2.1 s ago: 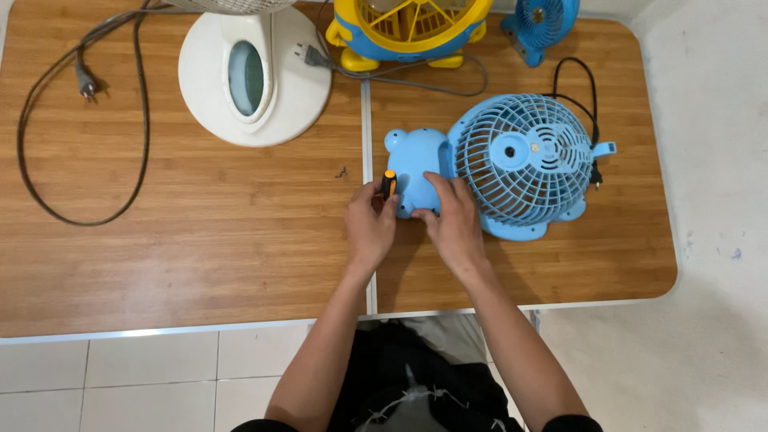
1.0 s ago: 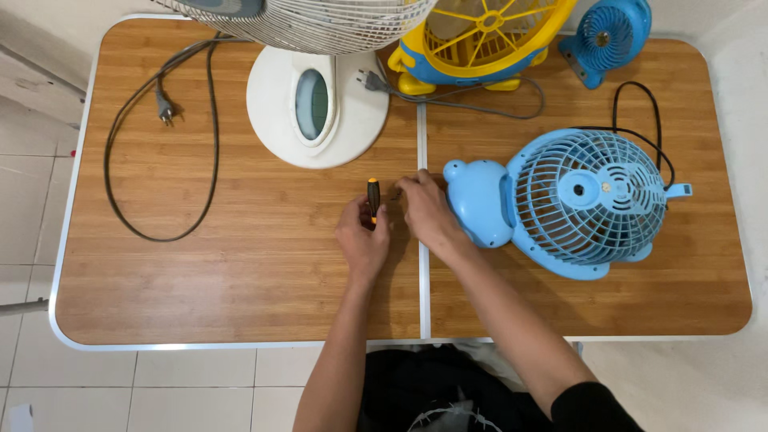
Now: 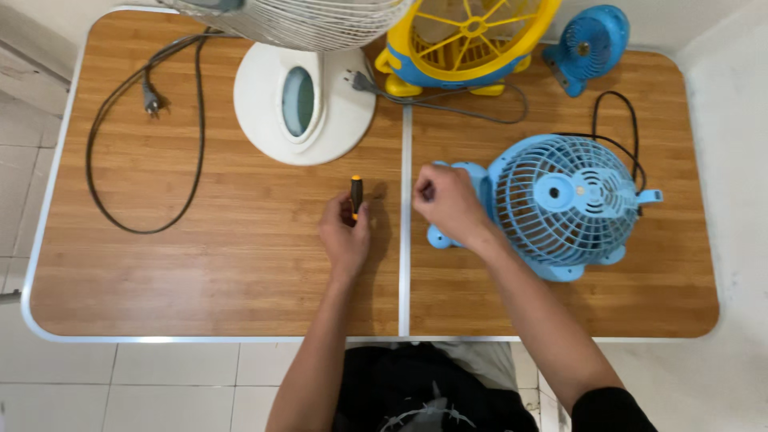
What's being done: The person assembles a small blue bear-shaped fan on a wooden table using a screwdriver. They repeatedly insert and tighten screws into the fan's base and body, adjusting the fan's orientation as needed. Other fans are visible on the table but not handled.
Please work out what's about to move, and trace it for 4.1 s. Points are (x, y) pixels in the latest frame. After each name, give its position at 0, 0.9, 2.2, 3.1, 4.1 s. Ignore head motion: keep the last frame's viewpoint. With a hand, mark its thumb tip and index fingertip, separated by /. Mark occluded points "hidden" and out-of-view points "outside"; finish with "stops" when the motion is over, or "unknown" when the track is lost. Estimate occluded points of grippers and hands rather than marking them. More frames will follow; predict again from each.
black and orange screwdriver: (356, 197) (442, 192) (425, 177) (439, 164) (449, 170)
small screw: hidden (461, 197) (466, 181) hidden hidden
left hand: (365, 204)/(352, 193) (442, 201)/(439, 185) (435, 184)/(423, 176) (451, 173)/(438, 163) (460, 176)/(453, 165)
right hand: (415, 193)/(419, 189) (463, 197)/(462, 192) (473, 178)/(469, 171) (471, 181)/(461, 180) (465, 177)/(458, 171)

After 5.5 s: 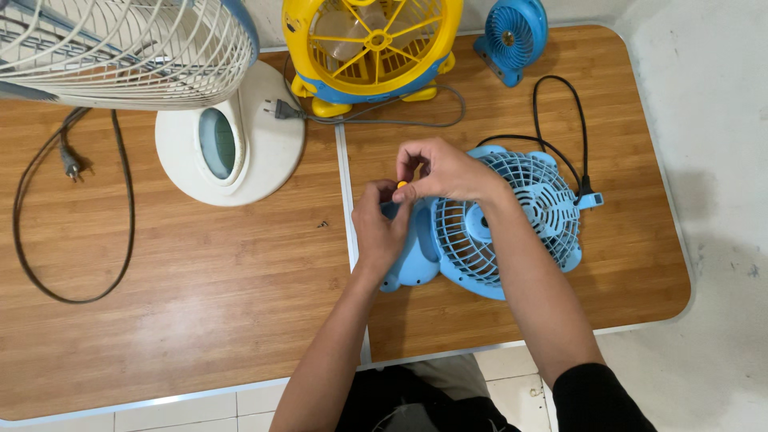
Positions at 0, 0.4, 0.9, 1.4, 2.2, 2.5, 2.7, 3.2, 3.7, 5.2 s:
right hand: (396, 202)/(405, 182) (404, 183)/(388, 183) (401, 196)/(399, 183) (401, 196)/(392, 188) (399, 191)/(418, 175) (402, 186)/(388, 183) (402, 190)/(398, 184) (402, 184)/(401, 171) (403, 184)/(397, 177) (402, 189)/(406, 173)

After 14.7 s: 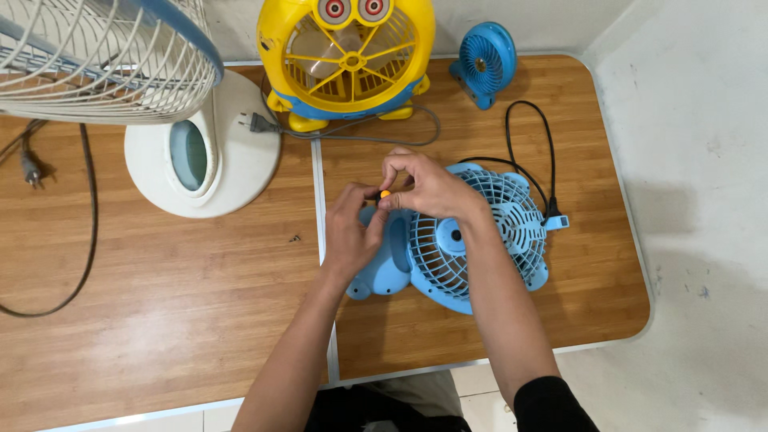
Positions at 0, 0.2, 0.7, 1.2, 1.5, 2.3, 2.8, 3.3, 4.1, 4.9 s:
right hand: (379, 210)/(391, 190) (379, 208)/(391, 189) (384, 205)/(385, 188) (385, 201)/(379, 194) (382, 207)/(388, 192) (386, 207)/(383, 197) (386, 210)/(392, 198) (384, 208)/(395, 193) (383, 194)/(377, 191) (383, 201)/(391, 191)

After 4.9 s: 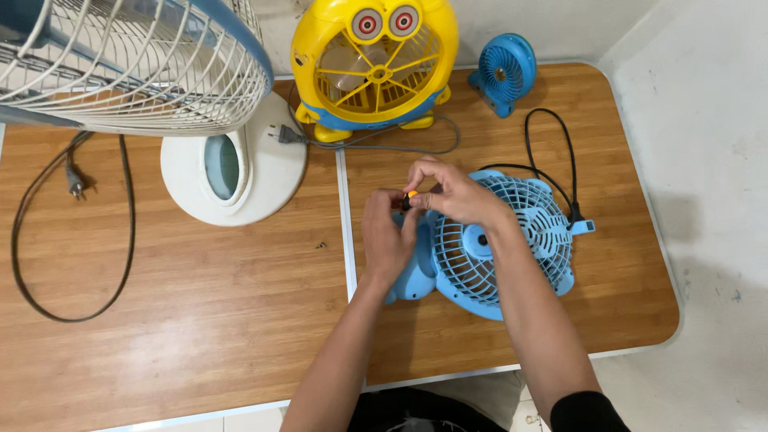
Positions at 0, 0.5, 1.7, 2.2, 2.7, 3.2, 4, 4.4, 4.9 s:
blue bear-shaped fan: (481, 245) (481, 245) (469, 245) (462, 245) (450, 233) (453, 235) (455, 237) (457, 237) (462, 227)
black and orange screwdriver: (408, 200) (412, 199) (445, 226) (450, 231) (429, 190) (442, 227) (425, 224) (436, 241) (411, 232)
left hand: (418, 206)/(403, 196) (420, 207)/(402, 187) (462, 235)/(444, 211) (464, 243)/(452, 217) (443, 212)/(431, 177) (485, 254)/(437, 216) (462, 261)/(431, 211) (452, 293)/(436, 227) (421, 255)/(416, 225)
right hand: (407, 204)/(414, 193) (409, 207)/(420, 191) (476, 206)/(481, 182) (478, 198)/(479, 181) (466, 254)/(469, 181) (457, 211)/(476, 172) (474, 204)/(479, 174) (476, 201)/(484, 176) (498, 215)/(518, 188)

